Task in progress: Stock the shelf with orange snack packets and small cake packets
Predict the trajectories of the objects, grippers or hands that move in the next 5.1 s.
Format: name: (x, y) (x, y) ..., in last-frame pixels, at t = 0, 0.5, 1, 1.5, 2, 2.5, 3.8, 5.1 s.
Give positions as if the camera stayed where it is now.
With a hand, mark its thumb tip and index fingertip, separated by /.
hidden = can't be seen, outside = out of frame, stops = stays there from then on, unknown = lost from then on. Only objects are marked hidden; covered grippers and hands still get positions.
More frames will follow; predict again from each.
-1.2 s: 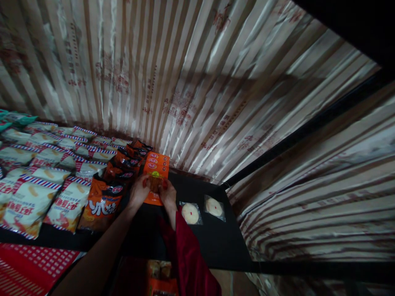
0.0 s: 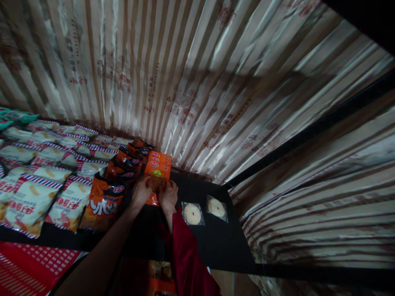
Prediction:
left hand: (149, 183)/(153, 177) (148, 183)/(152, 177) (155, 190)/(159, 179) (157, 195)/(163, 184) (158, 196)/(163, 187) (159, 196)/(163, 185) (156, 196)/(158, 184) (155, 194)/(158, 185)
right hand: (162, 187)/(164, 181) (159, 186)/(165, 178) (163, 176)/(160, 170) (151, 173)/(155, 165) (150, 173)/(153, 165) (156, 172)/(157, 167) (163, 184)/(165, 179) (163, 185)/(165, 179)

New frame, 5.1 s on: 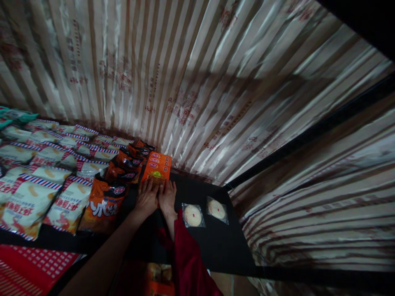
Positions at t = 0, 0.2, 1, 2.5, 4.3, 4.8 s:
left hand: (155, 195)/(158, 186) (156, 195)/(158, 186) (156, 196)/(158, 185) (157, 257)/(157, 263) unknown
right hand: (163, 186)/(165, 180) (163, 186)/(166, 181) (163, 186)/(165, 180) (167, 239)/(160, 227) outside outside

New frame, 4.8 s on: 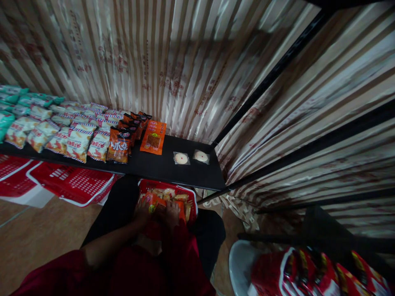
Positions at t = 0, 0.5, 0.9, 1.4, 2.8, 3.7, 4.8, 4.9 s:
orange snack packet: (160, 209) (160, 209) (159, 209) (156, 208) (152, 206) (154, 203) stops
right hand: (161, 212)/(166, 203) (159, 212)/(163, 208) (158, 212)/(162, 208) (158, 210)/(158, 209) (161, 203)/(159, 204) (163, 203)/(162, 205) (163, 208)/(160, 202) (163, 207)/(159, 201)

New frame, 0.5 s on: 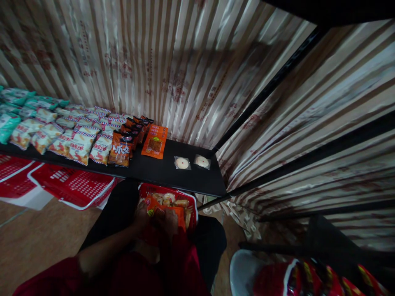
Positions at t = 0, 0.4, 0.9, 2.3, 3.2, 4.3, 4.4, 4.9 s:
orange snack packet: (160, 215) (159, 215) (157, 214) (153, 211) (155, 208) stops
right hand: (159, 218)/(163, 214) (157, 218)/(162, 213) (158, 216)/(158, 215) (161, 209)/(159, 210) (163, 208)/(162, 211) (163, 213)/(160, 207) (163, 213)/(160, 206) (164, 209)/(159, 206)

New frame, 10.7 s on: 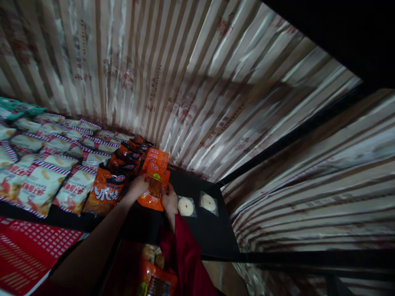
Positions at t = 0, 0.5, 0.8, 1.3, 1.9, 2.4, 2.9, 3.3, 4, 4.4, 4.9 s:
left hand: (146, 180)/(149, 179) (141, 181)/(145, 178) (141, 180)/(144, 175) (142, 179)/(144, 175) (151, 180)/(152, 174) (155, 184)/(156, 176) stops
right hand: (164, 188)/(165, 182) (162, 184)/(163, 178) (161, 183)/(161, 176) (161, 183)/(160, 177) (161, 182)/(161, 177) (161, 184)/(161, 178) (161, 185)/(165, 178) (162, 185)/(165, 178) (161, 187)/(162, 181) (161, 179)/(160, 171) (157, 176)/(158, 168)

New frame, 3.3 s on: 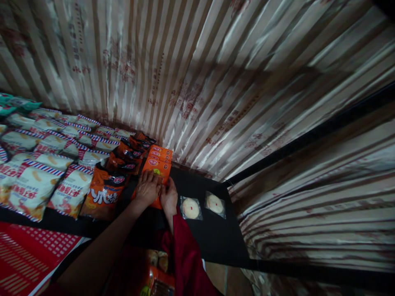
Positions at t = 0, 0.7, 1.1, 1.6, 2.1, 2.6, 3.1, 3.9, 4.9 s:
right hand: (165, 186)/(169, 178) (164, 188)/(165, 180) (163, 179)/(163, 170) (160, 175)/(161, 167) (161, 175)/(161, 168) (161, 174)/(161, 168) (161, 175)/(162, 168) (165, 178)/(166, 171) (164, 193)/(163, 183)

